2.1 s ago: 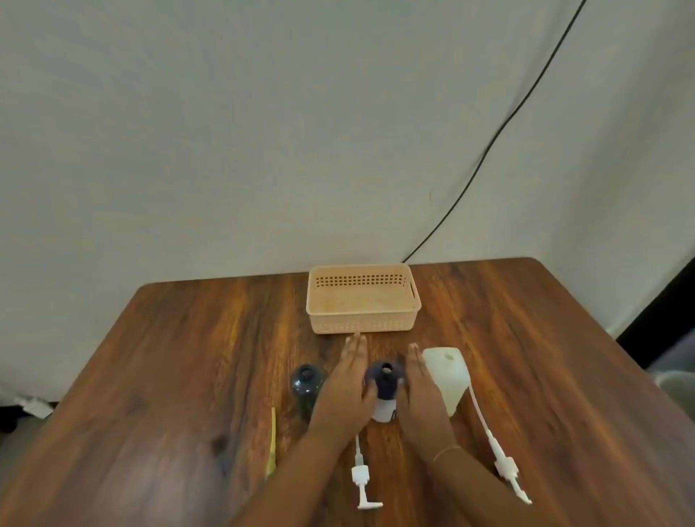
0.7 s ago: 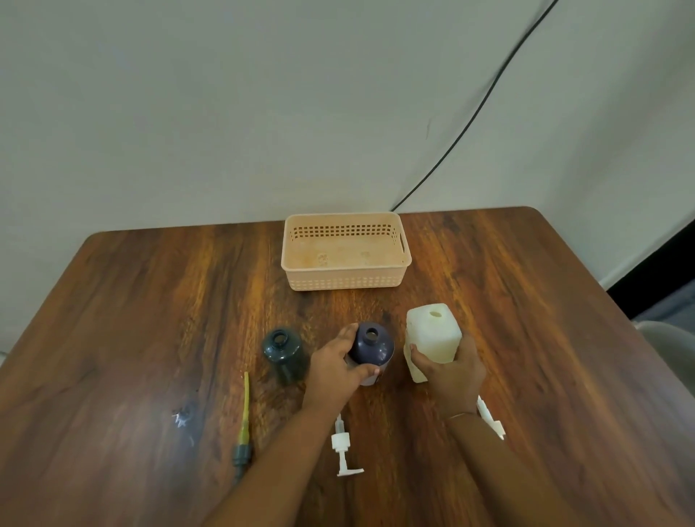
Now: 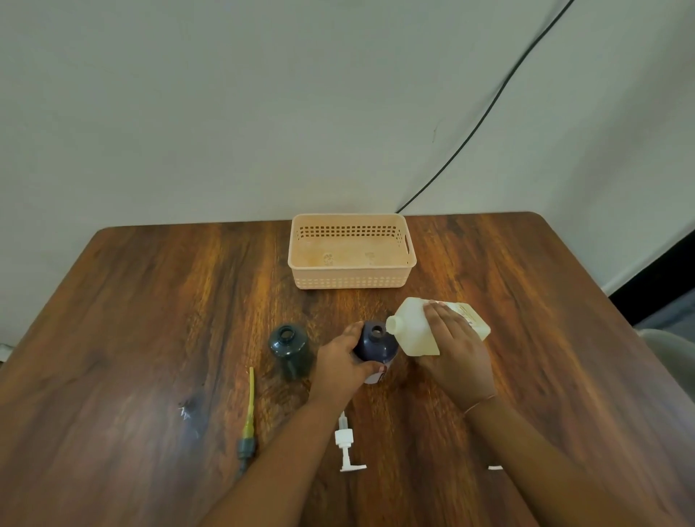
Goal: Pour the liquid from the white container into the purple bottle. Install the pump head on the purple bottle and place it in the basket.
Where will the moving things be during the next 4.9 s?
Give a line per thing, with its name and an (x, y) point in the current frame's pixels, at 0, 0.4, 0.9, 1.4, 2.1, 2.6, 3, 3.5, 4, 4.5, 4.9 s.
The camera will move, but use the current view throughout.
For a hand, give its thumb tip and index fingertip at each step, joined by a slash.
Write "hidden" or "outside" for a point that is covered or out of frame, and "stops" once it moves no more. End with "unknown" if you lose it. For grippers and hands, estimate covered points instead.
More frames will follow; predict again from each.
white square container: (434, 327) (431, 324) (432, 326) (432, 327) (430, 326) (424, 328) (441, 343) (448, 350) (442, 363) stops
short white pump head: (344, 438) (344, 438) (344, 438) (344, 438) (344, 438) (344, 438) (344, 438) (344, 438) (344, 438) (343, 444) (377, 368)
left hand: (383, 366)/(364, 323) (382, 366)/(364, 321) (383, 367)/(364, 322) (382, 367)/(365, 322) (381, 365)/(364, 322) (381, 367)/(363, 322) (382, 368)/(358, 321) (381, 369)/(359, 322) (369, 360)/(338, 324) (327, 407)/(339, 413) (338, 346)/(344, 339)
right hand: (415, 355)/(428, 309) (413, 355)/(423, 307) (415, 358)/(424, 308) (417, 359)/(426, 308) (417, 357)/(423, 307) (413, 356)/(430, 308) (419, 349)/(460, 332) (425, 360)/(464, 342) (372, 440)/(366, 396) (351, 470)/(330, 451) (375, 375)/(370, 342)

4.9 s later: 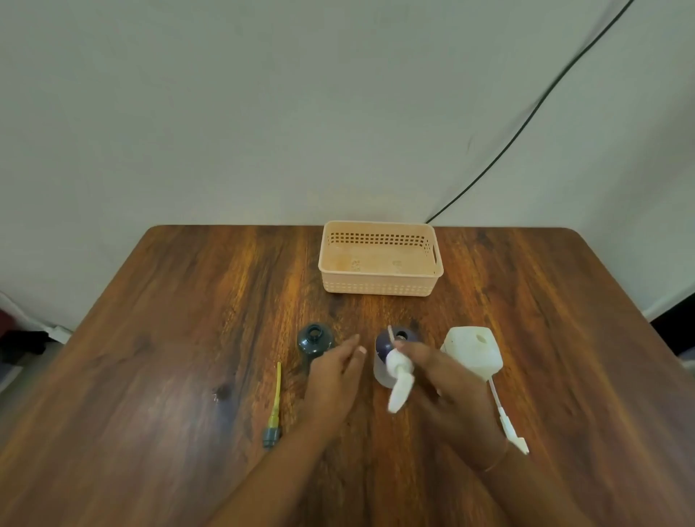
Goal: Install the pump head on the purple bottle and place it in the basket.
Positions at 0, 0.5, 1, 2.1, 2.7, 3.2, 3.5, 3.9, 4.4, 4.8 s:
purple bottle: (390, 356) (404, 356) (398, 361) (398, 362) (400, 361) (398, 363) (397, 365) (400, 360) (399, 354) (396, 243)
short white pump head: (400, 369) (443, 325) (401, 326) (399, 340) (403, 340) (402, 339) (401, 338) (400, 338) (403, 334) (399, 219)
left hand: (363, 346)/(369, 341) (401, 355)/(392, 318) (404, 357)/(395, 319) (403, 358)/(394, 324) (401, 357)/(393, 321) (403, 358)/(395, 327) (404, 358)/(397, 329) (400, 359)/(393, 321) (394, 361)/(392, 340) (389, 245)/(390, 228)
right hand: (397, 376)/(394, 344) (437, 338)/(442, 312) (403, 336)/(401, 315) (404, 346)/(396, 335) (395, 337)/(412, 338) (391, 339)/(397, 335) (386, 331)/(396, 331) (381, 316)/(399, 324) (410, 365)/(408, 354) (398, 256)/(406, 234)

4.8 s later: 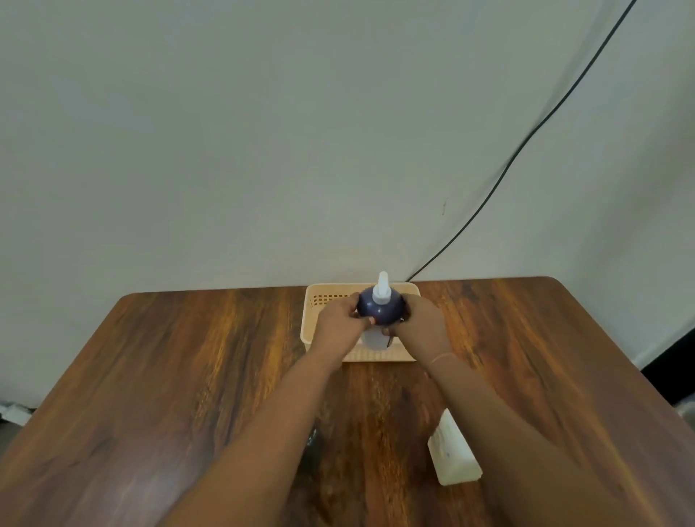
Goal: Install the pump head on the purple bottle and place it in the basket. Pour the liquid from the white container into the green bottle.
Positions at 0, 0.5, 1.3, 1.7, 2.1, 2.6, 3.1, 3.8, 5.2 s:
white square container: (455, 451) (455, 451) (455, 451) (455, 451) (455, 451) (455, 451) (455, 451) (455, 451) (434, 436)
dark green bottle: (312, 448) (312, 448) (312, 448) (312, 448) (312, 448) (312, 448) (290, 448) (377, 463) (376, 458)
short white pump head: (381, 290) (372, 294) stops
left hand: (372, 320)/(373, 300) (355, 323)/(363, 301) (355, 322)/(357, 302) (356, 325)/(351, 302) (366, 391)/(363, 355) (333, 491)/(331, 454) (286, 470)/(290, 447) (365, 485)/(365, 454) (382, 466)/(359, 416)
right hand: (383, 329)/(389, 304) (376, 320)/(379, 304) (379, 320)/(382, 297) (378, 327)/(390, 292) (382, 384)/(391, 346) (369, 468)/(373, 420) (304, 470)/(299, 433) (379, 477)/(382, 438) (416, 466)/(444, 417)

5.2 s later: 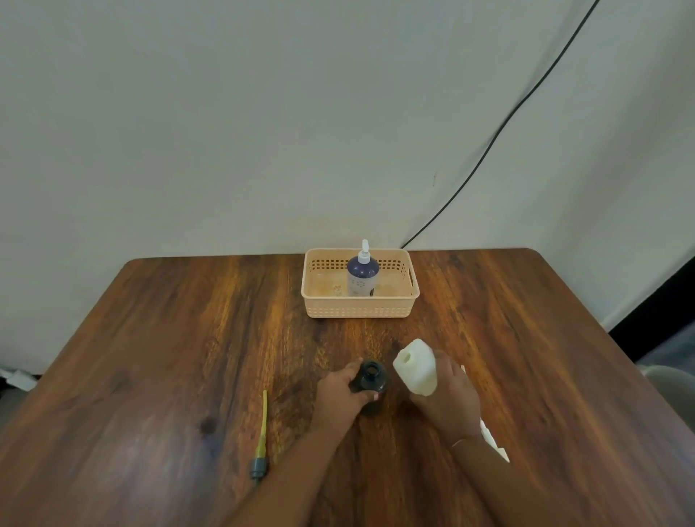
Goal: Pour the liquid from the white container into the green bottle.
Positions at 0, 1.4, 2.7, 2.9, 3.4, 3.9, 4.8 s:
right hand: (404, 393)/(429, 354) (414, 404)/(411, 350) (416, 403)/(410, 351) (416, 405)/(409, 352) (416, 399)/(409, 350) (417, 401)/(409, 349) (411, 383)/(449, 366)

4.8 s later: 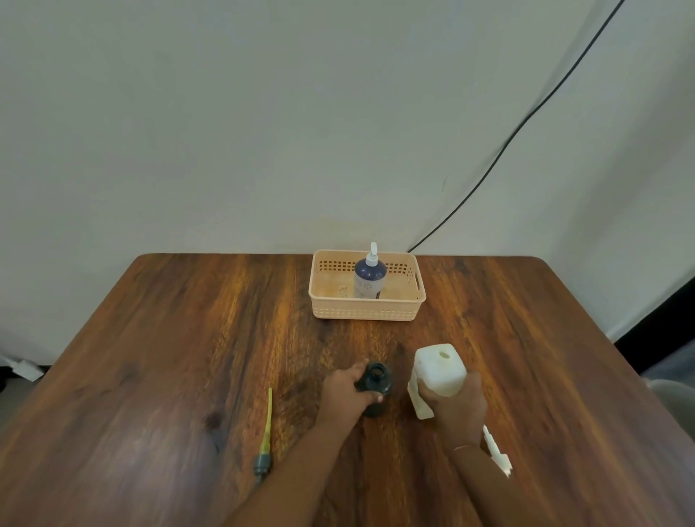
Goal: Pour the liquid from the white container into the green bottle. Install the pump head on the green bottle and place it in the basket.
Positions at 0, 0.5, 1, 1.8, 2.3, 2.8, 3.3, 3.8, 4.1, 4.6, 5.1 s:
white square container: (438, 377) (454, 381) (425, 387) stops
green pump head with yellow tube: (263, 460) (263, 460) (263, 460) (286, 434) (416, 354) (408, 364) (380, 366) (379, 358) (380, 363) (370, 368) (380, 373)
left hand: (381, 396)/(362, 356) (381, 397)/(362, 356) (358, 395)/(330, 357) (278, 422)/(295, 427) (351, 350)/(352, 336) (385, 393)/(364, 354) (382, 392)/(376, 362) (378, 390)/(378, 362) (379, 389)/(376, 361) (381, 393)/(374, 367) (384, 396)/(369, 370)
right hand: (416, 386)/(454, 371) (427, 387)/(467, 375) (362, 395)/(399, 349) (288, 450)/(273, 418) (406, 368)/(401, 350) (398, 370)/(398, 368) (375, 372)/(378, 371) (370, 382)/(386, 363) (376, 381)/(385, 354) (374, 376)/(372, 367) (368, 367)/(374, 359)

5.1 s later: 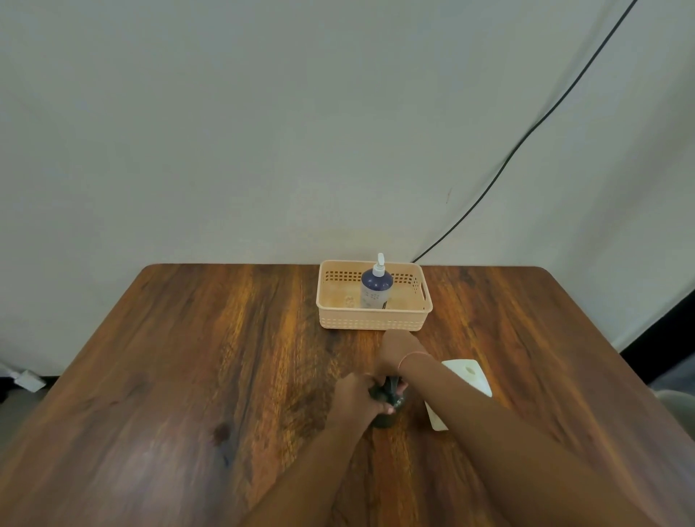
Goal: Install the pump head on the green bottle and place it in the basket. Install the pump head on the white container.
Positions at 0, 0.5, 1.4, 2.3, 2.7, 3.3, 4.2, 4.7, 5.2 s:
white square container: (459, 391) (459, 391) (459, 391) hidden hidden (503, 323) (553, 378) (548, 387) (547, 393)
dark green bottle: (386, 401) (384, 401) (343, 267) (339, 286) (339, 285) (345, 288) stops
green pump head with yellow tube: (391, 384) (389, 377) (345, 244) (341, 265) stops
long white pump head: (511, 473) (511, 473) (511, 473) (511, 473) (511, 473) (511, 473) (582, 403) (494, 364) (455, 370)
left hand: (394, 407)/(378, 381) (390, 403)/(381, 368) (331, 271)/(340, 262) (332, 286)/(336, 279) (330, 281)/(335, 279) (466, 410)/(443, 352) stops
right hand: (378, 377)/(383, 370) (395, 352)/(395, 370) (351, 269)/(349, 260) (346, 285)/(343, 280) (349, 287)/(349, 282) (518, 422)/(521, 419) (576, 418)/(578, 419) (500, 366)/(497, 354) (455, 365)/(464, 354)

